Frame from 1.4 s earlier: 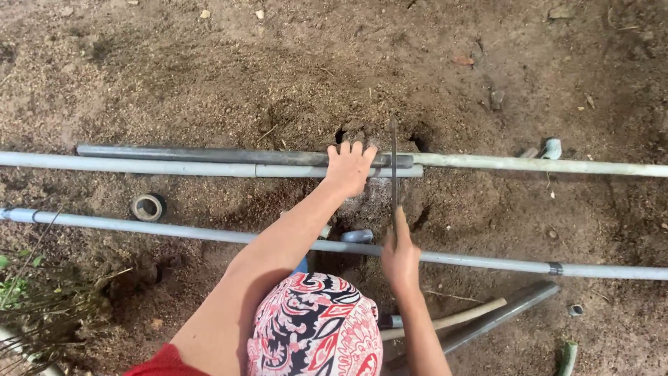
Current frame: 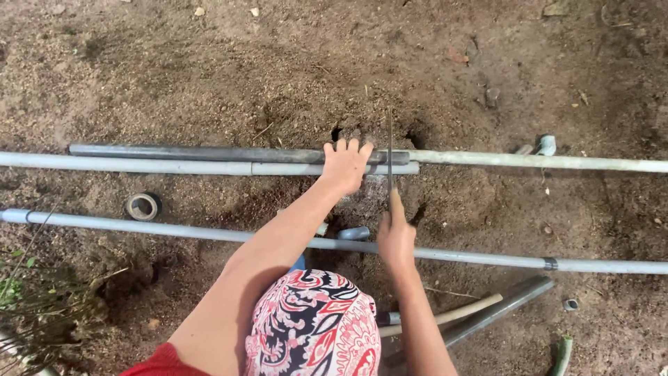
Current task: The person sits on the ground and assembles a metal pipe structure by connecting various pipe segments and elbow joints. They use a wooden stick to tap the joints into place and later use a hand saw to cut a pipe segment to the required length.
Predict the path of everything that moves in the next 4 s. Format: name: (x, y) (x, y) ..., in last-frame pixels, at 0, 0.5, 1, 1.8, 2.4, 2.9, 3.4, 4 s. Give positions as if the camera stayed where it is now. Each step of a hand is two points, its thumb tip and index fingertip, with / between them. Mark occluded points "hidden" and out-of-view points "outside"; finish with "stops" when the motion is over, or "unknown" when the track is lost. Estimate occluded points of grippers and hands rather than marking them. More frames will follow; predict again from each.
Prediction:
right hand: (385, 218)/(391, 189) (384, 224)/(392, 197) (384, 235)/(391, 207) (384, 216)/(391, 189) (382, 233)/(390, 206) (382, 222)/(389, 194) (380, 215)/(387, 188) (384, 227)/(392, 200)

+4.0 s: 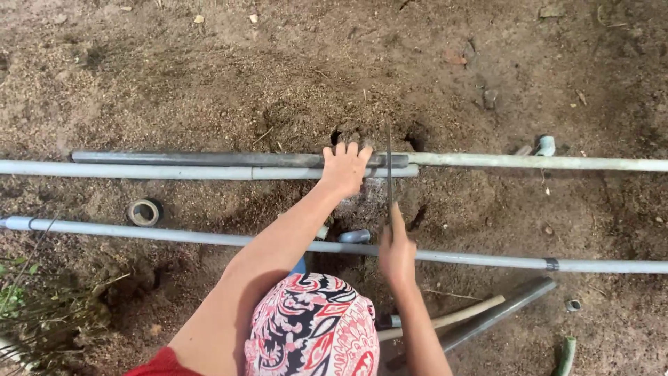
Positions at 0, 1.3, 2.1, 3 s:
thin metal hand saw blade: (389, 178) (387, 193) (391, 174) (393, 168)
right hand: (383, 231)/(391, 203) (382, 246)/(390, 218) (386, 226)/(392, 199) (390, 220)/(397, 192)

